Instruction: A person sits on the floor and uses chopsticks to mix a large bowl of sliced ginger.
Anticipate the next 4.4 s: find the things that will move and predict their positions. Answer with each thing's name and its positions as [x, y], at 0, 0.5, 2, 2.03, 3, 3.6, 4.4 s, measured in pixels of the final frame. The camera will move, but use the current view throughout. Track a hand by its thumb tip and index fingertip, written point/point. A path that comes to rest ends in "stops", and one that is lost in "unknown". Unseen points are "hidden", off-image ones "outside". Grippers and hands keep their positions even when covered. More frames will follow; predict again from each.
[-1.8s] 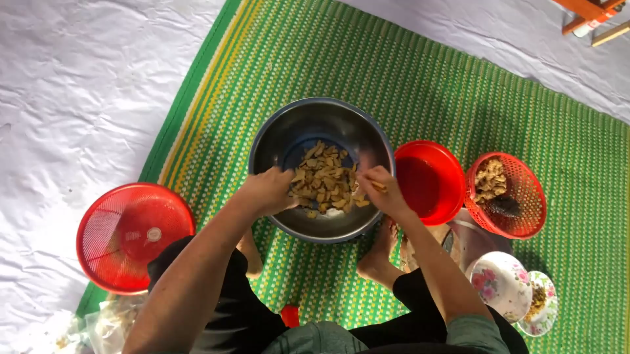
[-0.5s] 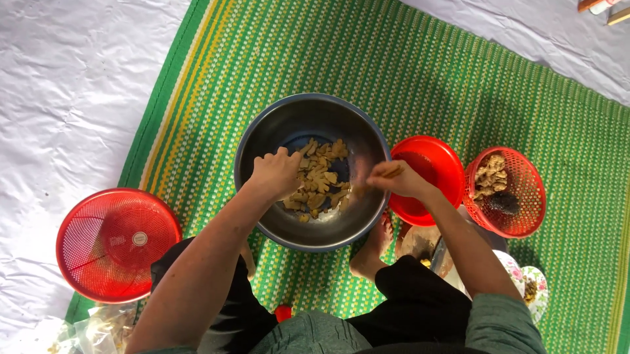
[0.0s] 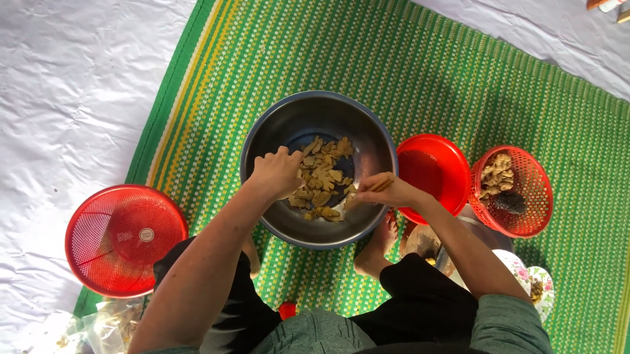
wooden chopstick: [370, 190] [369, 164] [346, 165] [346, 166] [331, 215] [329, 176] [345, 195]
pile of sliced ginger: [321, 179] [323, 177] [314, 178] [313, 178] [318, 171] [309, 176] [309, 187]
left hand: [301, 183]/[294, 161] [299, 185]/[293, 162] [301, 185]/[292, 162] [301, 185]/[292, 162] [296, 176]/[287, 153] [290, 163]/[282, 139] [296, 172]/[290, 146]
right hand: [360, 199]/[363, 202] [355, 163]/[359, 164] [331, 168]/[335, 167] [332, 170]/[336, 170] [316, 213]/[312, 212] [315, 171]/[312, 162] [331, 181]/[334, 180]

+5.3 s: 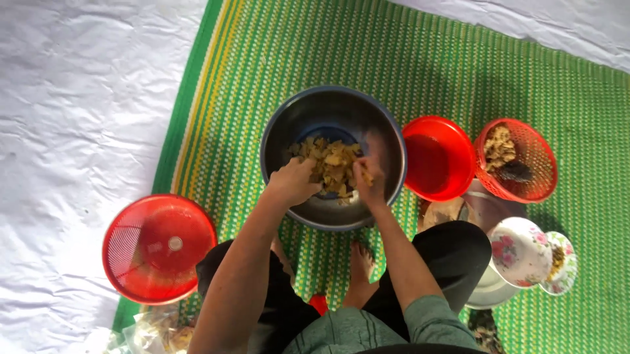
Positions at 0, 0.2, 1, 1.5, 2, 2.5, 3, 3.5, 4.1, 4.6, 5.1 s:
wooden chopstick: [365, 174] [365, 184] [378, 171] [386, 164] [401, 159] [390, 150] [375, 151] [373, 150] [389, 151] [375, 148] [382, 185]
wooden chopstick: hidden hidden hidden [308, 170] [293, 153] [301, 162] [303, 157] [305, 165] [287, 159] [298, 152] [286, 182]
pile of sliced ginger: [330, 165] [331, 163] [339, 155] [338, 162] [341, 163] [340, 164] [334, 168] [332, 163] [333, 163] [336, 167] [331, 167]
left hand: [318, 188]/[310, 167] [308, 183]/[300, 163] [362, 183]/[373, 173] [301, 172]/[307, 170] [288, 154]/[291, 154] [300, 160]/[302, 160] [298, 153]/[304, 154] [303, 164]/[306, 165] [276, 156]/[282, 157] [291, 151]/[296, 152] [291, 175]/[296, 181]
right hand: [357, 163]/[356, 163] [350, 169]/[349, 174] [357, 185]/[356, 182] [383, 150]/[374, 162] [399, 143]/[396, 158] [395, 134]/[380, 150] [377, 137]/[366, 149] [372, 146]/[372, 152] [404, 139]/[393, 150] [382, 142]/[378, 151] [392, 167]/[384, 183]

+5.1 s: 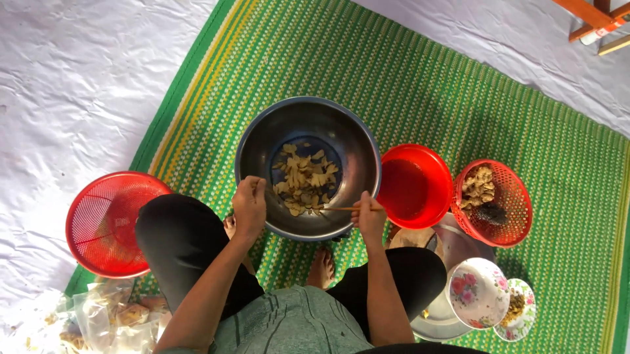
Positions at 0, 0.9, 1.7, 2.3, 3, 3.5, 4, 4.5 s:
wooden chopstick: [352, 208] [356, 181] [347, 189] [361, 187] [354, 182] [352, 191] [345, 189] [341, 190]
wooden chopstick: [254, 185] [268, 172] [274, 176] [283, 174] [281, 161] [271, 182] [271, 177] [265, 185]
left hand: [260, 179]/[264, 186] [259, 167]/[266, 170] [269, 167]/[276, 171] [276, 168]/[281, 171] [272, 159]/[276, 162] [261, 174]/[265, 177] [263, 170]/[267, 173] [255, 176]/[261, 181]
right hand: [365, 193]/[355, 207] [371, 171]/[357, 180] [361, 176]/[349, 186] [378, 179]/[366, 187] [357, 175]/[351, 182] [364, 178]/[356, 189] [361, 179]/[351, 188] [354, 177]/[347, 188]

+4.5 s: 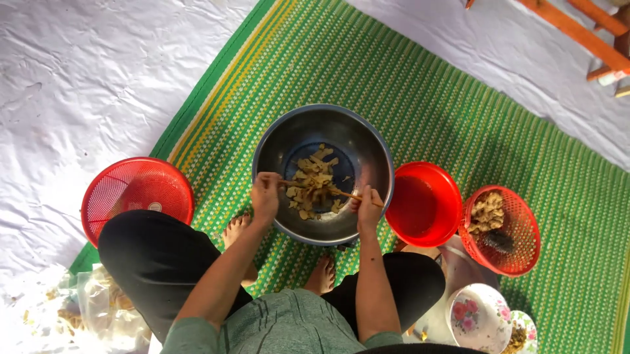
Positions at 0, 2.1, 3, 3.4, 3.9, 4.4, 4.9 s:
wooden chopstick: [354, 197] [411, 228] [461, 209] [387, 201] [385, 192] [386, 192] [378, 185]
wooden chopstick: [283, 182] [291, 279] [311, 286] [289, 265] [269, 186] [296, 170] [296, 165]
pile of sliced ginger: [315, 183] [320, 198] [320, 198] [320, 198] [317, 196] stops
left hand: [274, 173]/[279, 178] [274, 229]/[280, 233] [290, 238]/[291, 242] [258, 243]/[272, 252] [264, 182]/[265, 182] [292, 169]/[295, 169] [289, 165]/[292, 166]
right hand: [369, 185]/[360, 195] [405, 222]/[395, 230] [458, 196]/[433, 199] [394, 190]/[389, 200] [406, 177]/[394, 188] [411, 179]/[398, 192] [403, 177]/[389, 187]

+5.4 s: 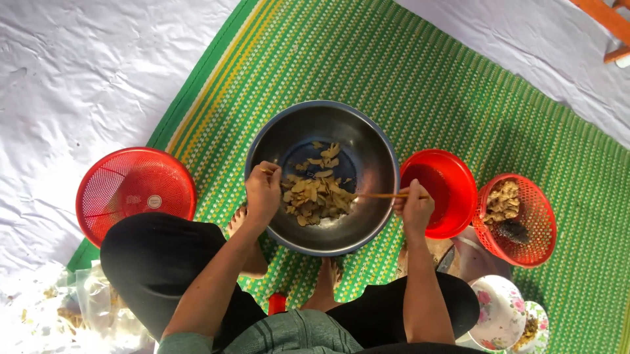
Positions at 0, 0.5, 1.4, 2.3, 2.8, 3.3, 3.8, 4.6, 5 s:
wooden chopstick: [388, 196] [381, 190] [375, 190] [374, 189] [370, 182] [357, 176] [359, 189] [371, 192] [378, 186]
wooden chopstick: [270, 168] [267, 170] [263, 186] [261, 184] [267, 169] [283, 162] [282, 184] [271, 189] [270, 180]
left hand: [279, 171]/[281, 172] [274, 170]/[275, 171] [269, 184]/[271, 183] [257, 175]/[260, 177] [262, 165]/[263, 164] [280, 159]/[282, 162] [278, 179]/[279, 181] [268, 182]/[270, 185] [263, 175]/[264, 176]
right hand: [413, 180]/[398, 193] [411, 175]/[398, 189] [399, 170]/[387, 187] [393, 173]/[381, 186] [397, 169]/[382, 181] [370, 167]/[361, 177] [375, 173]/[364, 186] [381, 176]/[374, 190] [395, 170]/[385, 183]

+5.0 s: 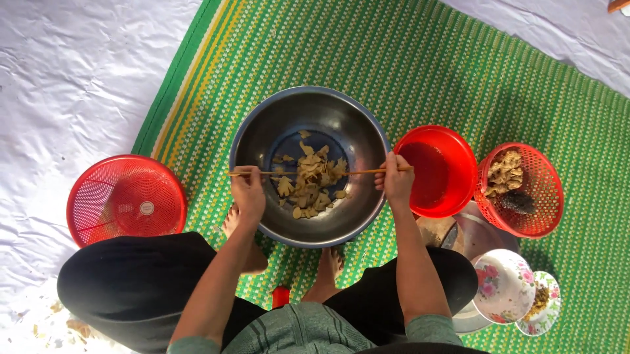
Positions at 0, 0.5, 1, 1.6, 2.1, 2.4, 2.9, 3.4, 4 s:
wooden chopstick: [374, 171] [373, 169] [353, 173] [373, 173] [362, 164] [361, 167] [351, 155] [367, 165] [352, 162]
wooden chopstick: [263, 173] [251, 182] [266, 170] [247, 177] [253, 165] [256, 166] [257, 150] [253, 161] [260, 159]
left hand: [255, 170]/[257, 170] [245, 176]/[246, 177] [267, 169]/[268, 172] [242, 173]/[243, 174] [253, 161]/[254, 161] [256, 160]/[259, 164] [255, 151]/[257, 152] [249, 161]/[250, 161] [258, 159]/[260, 161]
right hand: [390, 153]/[381, 168] [386, 154]/[378, 168] [360, 159]/[354, 172] [386, 156]/[379, 170] [375, 151]/[366, 165] [365, 154]/[360, 167] [353, 153]/[350, 160] [376, 152]/[368, 167] [356, 156]/[351, 166]

